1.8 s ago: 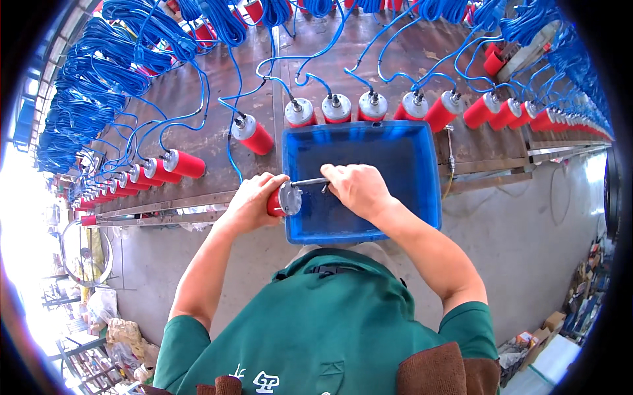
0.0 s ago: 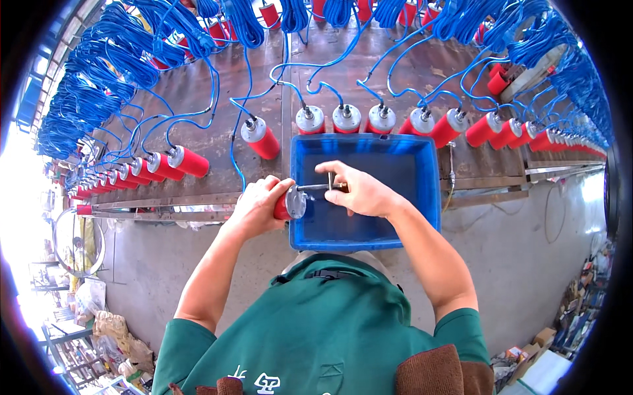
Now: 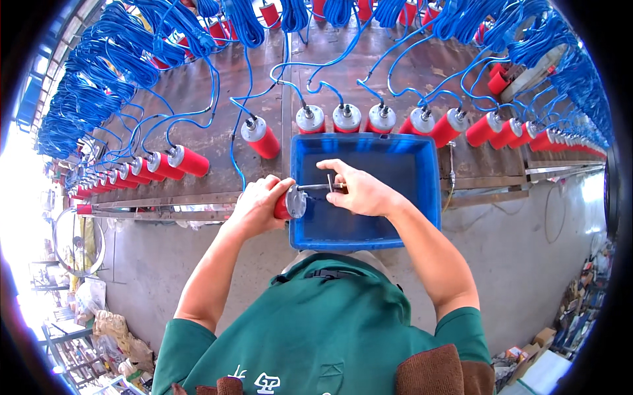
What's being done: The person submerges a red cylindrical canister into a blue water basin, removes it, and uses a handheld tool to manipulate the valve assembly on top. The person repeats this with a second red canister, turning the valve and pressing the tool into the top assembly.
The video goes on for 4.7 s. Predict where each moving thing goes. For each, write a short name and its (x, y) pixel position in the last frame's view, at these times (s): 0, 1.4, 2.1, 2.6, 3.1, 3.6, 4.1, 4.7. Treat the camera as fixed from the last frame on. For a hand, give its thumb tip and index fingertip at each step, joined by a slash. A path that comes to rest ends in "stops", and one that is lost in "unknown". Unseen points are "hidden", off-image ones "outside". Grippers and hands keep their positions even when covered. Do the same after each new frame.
red cylindrical canister with silver cap: (288, 203) (290, 203) (289, 201) (289, 201) (260, 198) (222, 206) (212, 207) (203, 206)
metal T-handle wrench: (322, 187) (311, 186) (309, 184) (334, 192) (407, 210) (383, 204) (257, 192) (205, 204)
left hand: (283, 220)/(294, 181) (285, 220)/(295, 180) (286, 218)/(292, 179) (286, 218)/(291, 180) (271, 212)/(252, 180) (240, 210)/(208, 194) (224, 220)/(204, 191) (213, 223)/(207, 188)
right hand: (325, 188)/(321, 171) (327, 195)/(325, 188) (320, 181)/(317, 172) (332, 199)/(340, 192) (405, 217)/(407, 216) (378, 199)/(382, 200) (247, 205)/(257, 197) (203, 222)/(195, 190)

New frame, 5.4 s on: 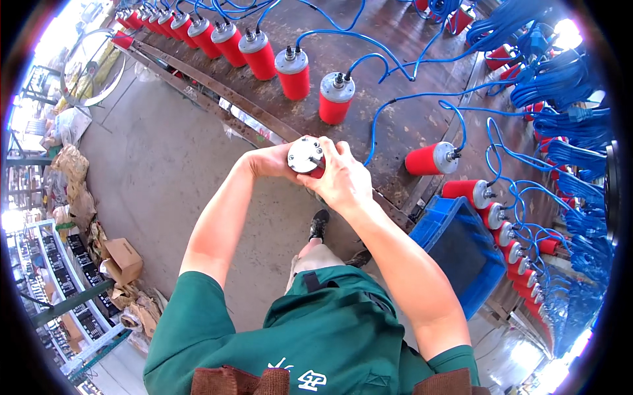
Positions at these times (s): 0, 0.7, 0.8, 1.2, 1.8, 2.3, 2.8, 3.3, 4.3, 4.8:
red cylindrical canister with silver cap: (309, 158) (309, 167) (308, 169) (308, 170) (311, 166) (315, 174) (316, 178) (338, 179) (331, 170) (334, 173)
metal T-handle wrench: (316, 162) (316, 175) (312, 183) (307, 188) (315, 185) (361, 201) (345, 185) (361, 198) (473, 266) (484, 318)
left hand: (305, 187)/(323, 147) (303, 193)/(321, 153) (302, 194)/(319, 153) (309, 200)/(327, 156) (311, 196)/(329, 151) (306, 196)/(324, 158) (302, 200)/(323, 163) (330, 199)/(344, 163) (323, 193)/(331, 143) (281, 189)/(275, 142)
right hand: (302, 181)/(320, 141) (304, 189)/(317, 149) (304, 190)/(313, 152) (312, 192)/(299, 163) (309, 189)/(322, 159) (355, 205)/(366, 181) (358, 188)/(356, 183) (369, 206)/(369, 203) (463, 260)/(464, 261) (485, 315)/(487, 313)

